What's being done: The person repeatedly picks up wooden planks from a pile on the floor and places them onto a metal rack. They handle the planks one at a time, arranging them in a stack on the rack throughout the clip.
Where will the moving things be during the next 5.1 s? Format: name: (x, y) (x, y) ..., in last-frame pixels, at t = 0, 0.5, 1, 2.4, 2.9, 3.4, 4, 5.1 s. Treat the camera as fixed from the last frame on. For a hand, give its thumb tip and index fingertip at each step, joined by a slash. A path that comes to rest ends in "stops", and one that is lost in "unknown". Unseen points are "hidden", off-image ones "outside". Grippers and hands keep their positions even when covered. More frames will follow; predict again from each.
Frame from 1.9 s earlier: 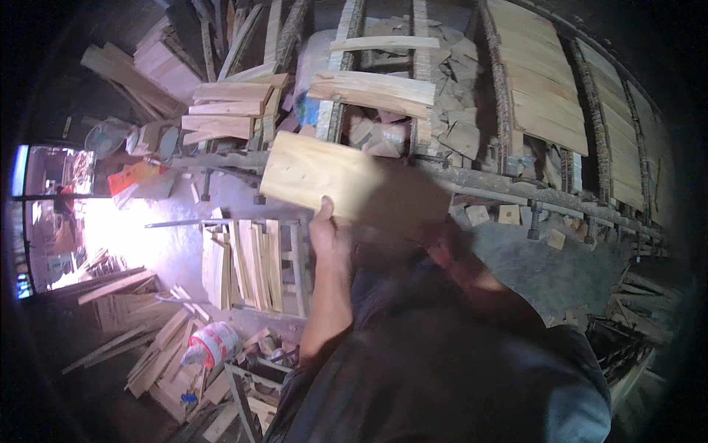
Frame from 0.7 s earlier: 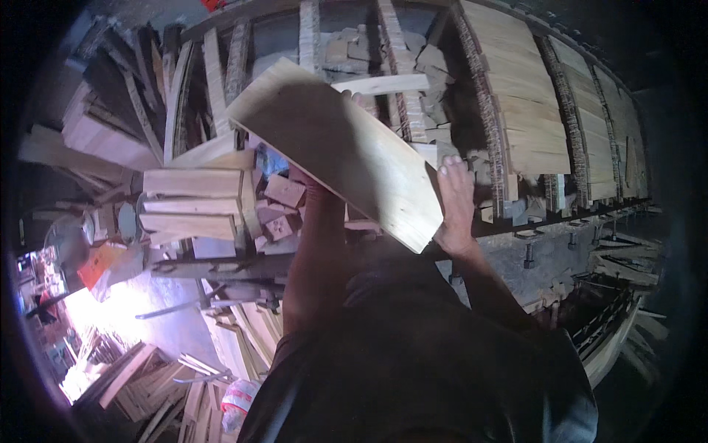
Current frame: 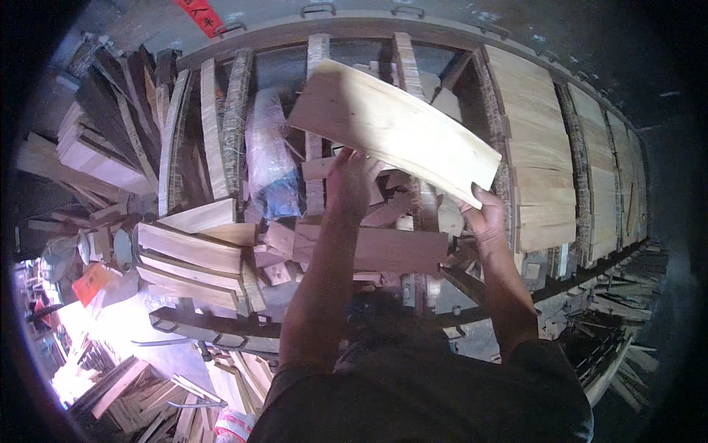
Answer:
wide pale wooden plank: (393, 131) (355, 99) (347, 91) (348, 86) (356, 48) (353, 40) (357, 45) (357, 45)
narrow wooden strip: (321, 168) (321, 168) (321, 168) (321, 168) (321, 168) (321, 168) (352, 149) (363, 184)
left hand: (365, 154)/(363, 140) (350, 227)/(342, 211) (351, 231)/(344, 219) (355, 242)/(347, 223) (354, 252)/(345, 229) (360, 256)/(347, 232) (353, 234)/(345, 222) (347, 237)/(340, 223)
right hand: (475, 187)/(464, 165) (440, 125)/(429, 122) (398, 132)/(396, 119) (365, 113)/(363, 113) (358, 63)/(357, 64) (356, 51)/(355, 52) (370, 154)/(378, 158) (382, 162)/(381, 149)

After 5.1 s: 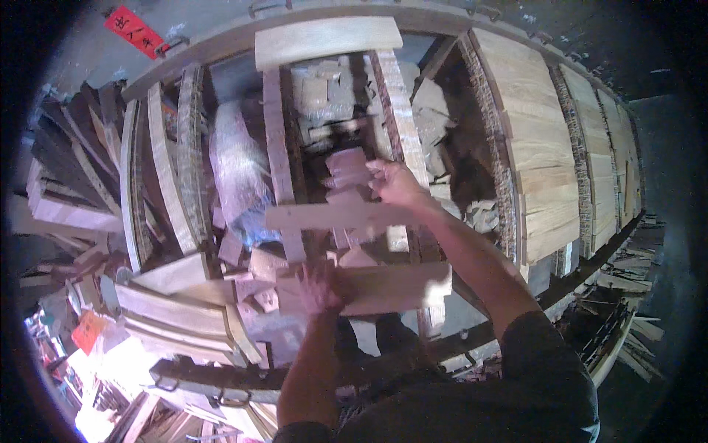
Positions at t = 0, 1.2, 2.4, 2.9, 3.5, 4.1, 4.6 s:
wide pale wooden plank: (329, 39) (260, 11) (283, 83) stops
narrow wooden strip: (354, 215) (354, 215) (354, 215) (354, 215) (373, 213) (367, 203) (373, 203)
left hand: (339, 277)/(330, 263) (356, 296)/(340, 270) (357, 288)/(342, 264) (344, 274)/(336, 257) (314, 220)/(308, 203) (316, 224)/(313, 234) (343, 256)/(345, 231)
right hand: (372, 185)/(369, 167) (329, 17)/outside (313, 118)/(314, 106) (416, 303)/(416, 287) (463, 351)/(469, 345) stops

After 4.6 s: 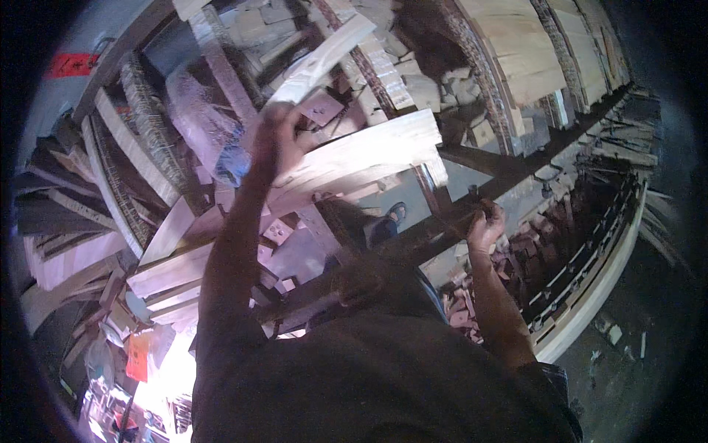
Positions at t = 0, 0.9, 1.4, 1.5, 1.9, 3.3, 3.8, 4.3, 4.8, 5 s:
medium-width wooden plank: (352, 150) (337, 111) (324, 119) stops
wide plank with dark knots: (360, 175) (360, 175) (345, 160) (351, 159) (350, 161) (343, 141) (343, 147) (353, 107) (325, 18) (312, 13)
left hand: (311, 136)/(304, 111) (294, 136)/(293, 107) (321, 196)/(333, 158) (327, 200)/(333, 160) (338, 204)/(338, 161) (315, 125)/(323, 125) (312, 143)/(321, 129) (317, 116)/(331, 98) (263, 96)/(242, 94) (250, 84)/(222, 87)
right hand: (480, 212)/(484, 203) (479, 210)/(482, 198) (479, 205)/(482, 198) (481, 208)/(485, 201) (480, 208)/(482, 201) (480, 208)/(482, 198) (480, 205)/(483, 199) (366, 132)/(355, 116) (334, 18)/(329, 18) outside/(315, 5)

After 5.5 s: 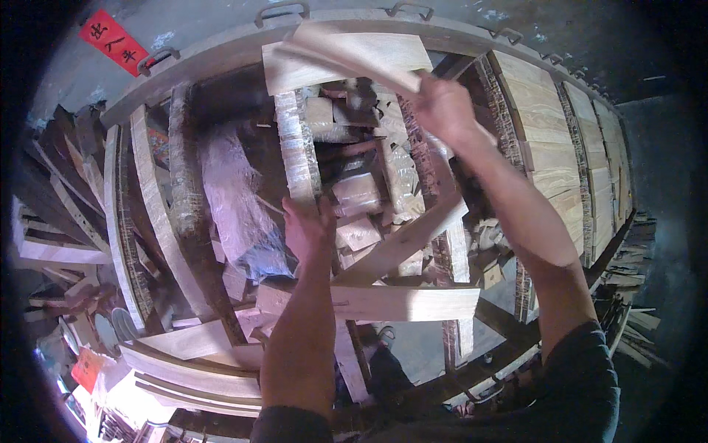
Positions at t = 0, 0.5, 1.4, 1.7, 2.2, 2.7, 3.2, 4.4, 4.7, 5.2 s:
narrow wooden strip: (400, 246) (400, 246) (412, 237) (421, 296) (421, 324) (416, 326) (392, 325) hidden hidden hidden
medium-width wooden plank: (374, 302) (374, 302) (374, 302) (374, 302) (396, 357) (399, 349) (401, 335) hidden hidden hidden
wide plank with dark knots: (382, 75) (366, 112) (366, 99) stops
left hand: (325, 200)/(286, 199) (328, 198)/(291, 199) (326, 205)/(288, 200) (327, 200)/(285, 197) (321, 193)/(290, 191) (373, 316)/(340, 299) outside (271, 442)/(273, 432) (262, 429)/(268, 420) (267, 434)/(271, 431)
right hand: (422, 101)/(417, 83) (385, 131)/(366, 103) (366, 247)/(364, 228) (379, 316)/(386, 295) (389, 350)/(382, 321) (403, 333)/(396, 311) (407, 319)/(403, 308) (367, 395)/(374, 383) (364, 398)/(374, 386) (366, 398)/(376, 389)

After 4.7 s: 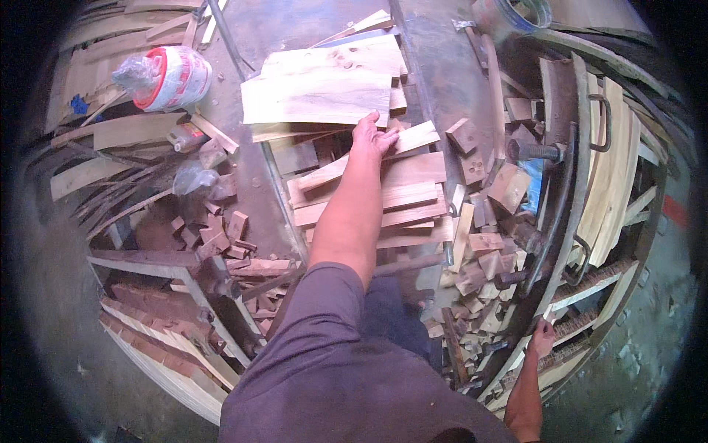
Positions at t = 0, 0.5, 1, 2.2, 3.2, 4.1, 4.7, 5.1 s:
wide plank with small holes: (316, 100) (317, 99) (317, 102) (322, 112) (564, 399) outside outside (557, 410)
left hand: (372, 112)/(372, 122) (368, 122)/(362, 126) (382, 114)/(375, 79) (305, 170)/(313, 147) (515, 413)/(522, 396) outside/(569, 434) (563, 438)/(579, 428) (557, 382)/(567, 366)
right hand: (542, 318)/(543, 321) (542, 320)/(542, 323) (543, 324)/(543, 327) (541, 318)/(541, 319) (530, 408)/(549, 386) outside/(552, 428) outside/(553, 428) (540, 411)/(551, 396)

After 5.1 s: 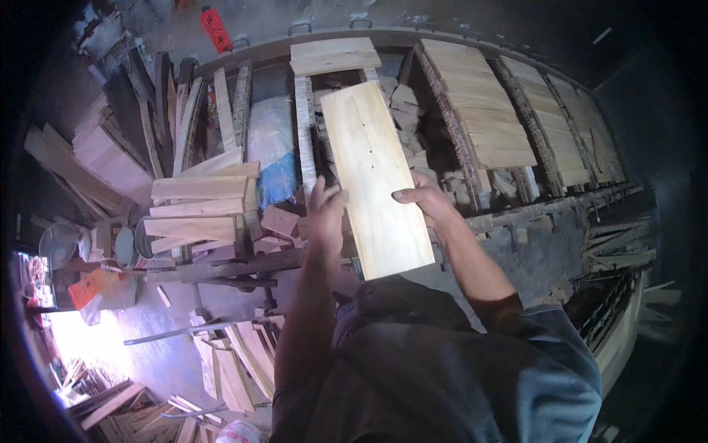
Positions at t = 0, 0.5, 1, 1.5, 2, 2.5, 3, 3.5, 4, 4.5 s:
wide plank with dark knots: (335, 64) (335, 64) (335, 64) (335, 64) (335, 64) (335, 64) (335, 64) (335, 64) (335, 69) (336, 46)
wide plank with small holes: (376, 177) (354, 111) (347, 119) (338, 81) stops
left hand: (345, 197)/(333, 180) (345, 245)/(331, 228) (356, 251)/(339, 229) (356, 253)/(339, 241) (358, 257)/(340, 245) (359, 258)/(339, 246) (355, 248)/(342, 232) (328, 181)/(307, 171) (316, 158)/(293, 159) (316, 158)/(290, 157)
right hand: (396, 198)/(383, 178) (367, 130)/(355, 116) (344, 139)/(331, 121) (337, 101)/(319, 87) (336, 102)/(324, 84) (337, 100)/(324, 84) (330, 160)/(319, 144) (381, 94)/(379, 90) (381, 69)/(384, 73) (378, 39)/(378, 42)

